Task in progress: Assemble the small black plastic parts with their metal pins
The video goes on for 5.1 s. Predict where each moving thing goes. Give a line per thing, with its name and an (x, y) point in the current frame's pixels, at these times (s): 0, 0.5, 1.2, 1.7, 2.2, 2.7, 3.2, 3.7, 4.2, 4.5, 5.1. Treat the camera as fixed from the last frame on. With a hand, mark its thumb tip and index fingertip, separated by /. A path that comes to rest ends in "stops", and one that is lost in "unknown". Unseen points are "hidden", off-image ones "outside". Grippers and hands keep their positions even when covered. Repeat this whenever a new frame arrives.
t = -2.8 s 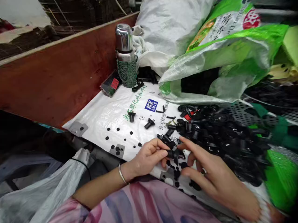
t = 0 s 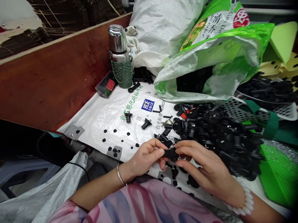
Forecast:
black plastic flanged stem: (167, 153) (166, 153) (166, 153) (167, 152) (166, 150) (166, 146) (174, 152) (172, 148) (171, 145) (171, 143) (167, 141)
round black plastic disc: (173, 154) (174, 156) (175, 157) (176, 154) (173, 154) (175, 148) (170, 144) (172, 150) (171, 144) (166, 139) (162, 136)
left hand: (164, 150)/(165, 150) (168, 159)/(165, 151) (168, 155)/(169, 149) (165, 155)/(166, 148) (165, 150)/(170, 147) (167, 151)/(172, 140) (166, 150)/(172, 148) (169, 156)/(169, 154) (167, 153)/(182, 144) (163, 145)/(168, 131) (159, 143)/(163, 130)
right hand: (181, 161)/(177, 153) (180, 160)/(178, 156) (183, 160)/(178, 156) (182, 157)/(179, 154) (180, 158)/(177, 153) (180, 150)/(179, 149) (181, 154)/(180, 137) (171, 155)/(167, 146) (175, 152)/(172, 142) (177, 147)/(173, 137) (168, 145)/(167, 136)

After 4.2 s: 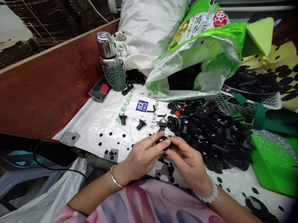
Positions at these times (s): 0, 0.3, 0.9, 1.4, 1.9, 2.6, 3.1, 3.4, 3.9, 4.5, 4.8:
black plastic flanged stem: (165, 143) (164, 141) (161, 140) (160, 138) (160, 138) (152, 135) (147, 133) (144, 132) stops
black plastic flanged stem: hidden hidden hidden hidden hidden hidden hidden (153, 144) (153, 145) (156, 149) (156, 150)
round black plastic disc: (163, 142) (159, 137) (155, 135) (153, 134) (154, 135) (161, 141) (159, 142) (160, 144) (161, 146) (164, 149) (164, 149)
left hand: (159, 151)/(172, 141) (156, 144)/(160, 130) (153, 142)/(156, 129) (152, 140)/(154, 128) (152, 141)/(155, 129) (159, 148)/(160, 130) (158, 149)/(160, 129) (156, 147)/(154, 140) (156, 150)/(157, 141) (160, 153)/(163, 148) (160, 153)/(164, 149)
right hand: (168, 149)/(165, 140) (169, 144)/(164, 135) (160, 143)/(159, 134) (159, 142)/(159, 133) (160, 140)/(163, 150) (170, 151)/(172, 137) (165, 149)/(160, 140) (163, 150)/(159, 143) (169, 150)/(163, 141) (171, 150)/(167, 147) (171, 152)/(167, 146)

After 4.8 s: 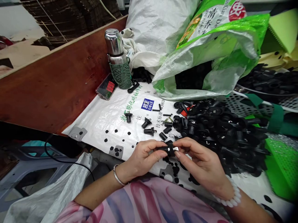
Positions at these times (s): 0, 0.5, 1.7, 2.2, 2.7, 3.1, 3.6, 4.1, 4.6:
black plastic flanged stem: (162, 149) (160, 144) (147, 138) (151, 141) (153, 144) (149, 145) (150, 149) (151, 151) (154, 152)
round black plastic disc: (170, 149) (179, 144) hidden hidden hidden hidden hidden (165, 143) (165, 143)
left hand: (166, 152)/(170, 148) (159, 144)/(162, 143) (148, 141)/(150, 133) (150, 140)/(156, 137) (153, 146)/(159, 141) (147, 146)/(154, 141) (149, 143)/(154, 148) (150, 154)/(157, 147) (153, 149)/(158, 149)
right hand: (177, 152)/(174, 146) (184, 145)/(181, 142) (156, 139)/(151, 138) (161, 146)/(156, 143) (161, 148)/(159, 151) (155, 146)/(154, 152) (157, 153)/(157, 156) (157, 152)/(159, 164) (161, 154)/(159, 158)

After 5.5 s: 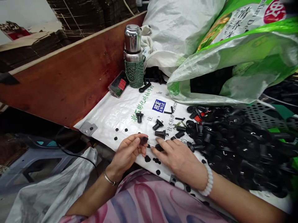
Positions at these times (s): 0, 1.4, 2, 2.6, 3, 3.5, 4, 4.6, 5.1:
black plastic flanged stem: (143, 141) (158, 150) (159, 150) (164, 155) (165, 151) (166, 152) (164, 147) (165, 147) (164, 149)
round black plastic disc: (159, 147) (169, 147) (167, 151) (171, 157) (172, 153) (171, 154) (169, 147) (170, 148) (169, 151)
left hand: (141, 138)/(147, 136) (154, 142)/(162, 149) (158, 140)/(164, 151) (162, 145)/(167, 153) (163, 141)/(165, 147) (166, 144)/(163, 151) (163, 140)/(163, 145) stops
right hand: (163, 153)/(152, 148) (174, 148)/(173, 145) (177, 154)/(167, 147) (176, 160)/(171, 158) (175, 162)/(173, 141) (174, 162)/(169, 146) (173, 155)/(173, 147) (169, 158)/(168, 137) (170, 160)/(170, 146)

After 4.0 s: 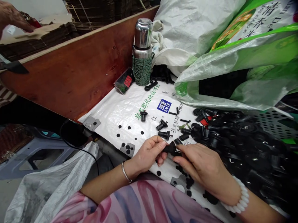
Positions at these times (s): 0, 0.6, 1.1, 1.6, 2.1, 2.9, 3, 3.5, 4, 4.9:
black plastic flanged stem: (167, 149) (168, 149) (167, 151) (163, 149) (165, 155) (179, 147) stops
round black plastic disc: (173, 149) (174, 151) (173, 154) (171, 151) (172, 157) hidden hidden hidden hidden (156, 159)
left hand: (168, 141)/(167, 146) (167, 142)/(167, 147) (167, 143)/(167, 148) (163, 140)/(165, 146) (165, 145)/(171, 146) (169, 151)/(174, 148) (168, 150)/(173, 148) (168, 149)/(173, 150) (168, 148)/(173, 151) (150, 130)/(163, 133)
right hand: (178, 158)/(178, 149) (173, 161)/(174, 139) (174, 163)/(174, 148) (170, 159)/(171, 144) (172, 164)/(170, 152) (205, 133)/(204, 128) (205, 130)/(204, 126) (208, 110)/(210, 109) (196, 116)/(200, 113) (180, 128)/(181, 125)

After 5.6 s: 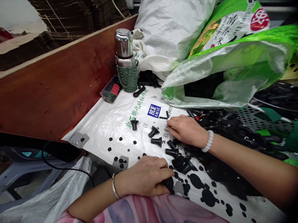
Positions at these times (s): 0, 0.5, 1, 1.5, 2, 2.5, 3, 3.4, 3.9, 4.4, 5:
round black plastic disc: (168, 183) (153, 152) (158, 154) (161, 160) (162, 164) (162, 158) (165, 164) (163, 164) (167, 170) stops
thin metal pin: hidden (181, 132) (170, 155) (169, 164) (186, 179) (175, 170) (177, 174) (174, 174) (173, 174) (173, 174) (170, 173)
left hand: (172, 195)/(174, 177) (157, 152)/(156, 145) (156, 153)/(161, 146) (159, 161)/(164, 150) (162, 162)/(164, 159) (162, 157)/(158, 152) (162, 162)/(161, 160) (162, 163)/(169, 158) (167, 175)/(173, 164) (173, 182)/(175, 164) (164, 171)/(173, 162)
right hand: (169, 127)/(171, 129) (184, 133)/(182, 127) (177, 152)/(174, 147) (180, 171)/(175, 169) (194, 181)/(193, 181) (184, 174)/(182, 175) (186, 180)/(185, 181) (183, 185)/(180, 182) (181, 182)/(177, 181) (178, 177)/(178, 185) (175, 179)/(174, 174)

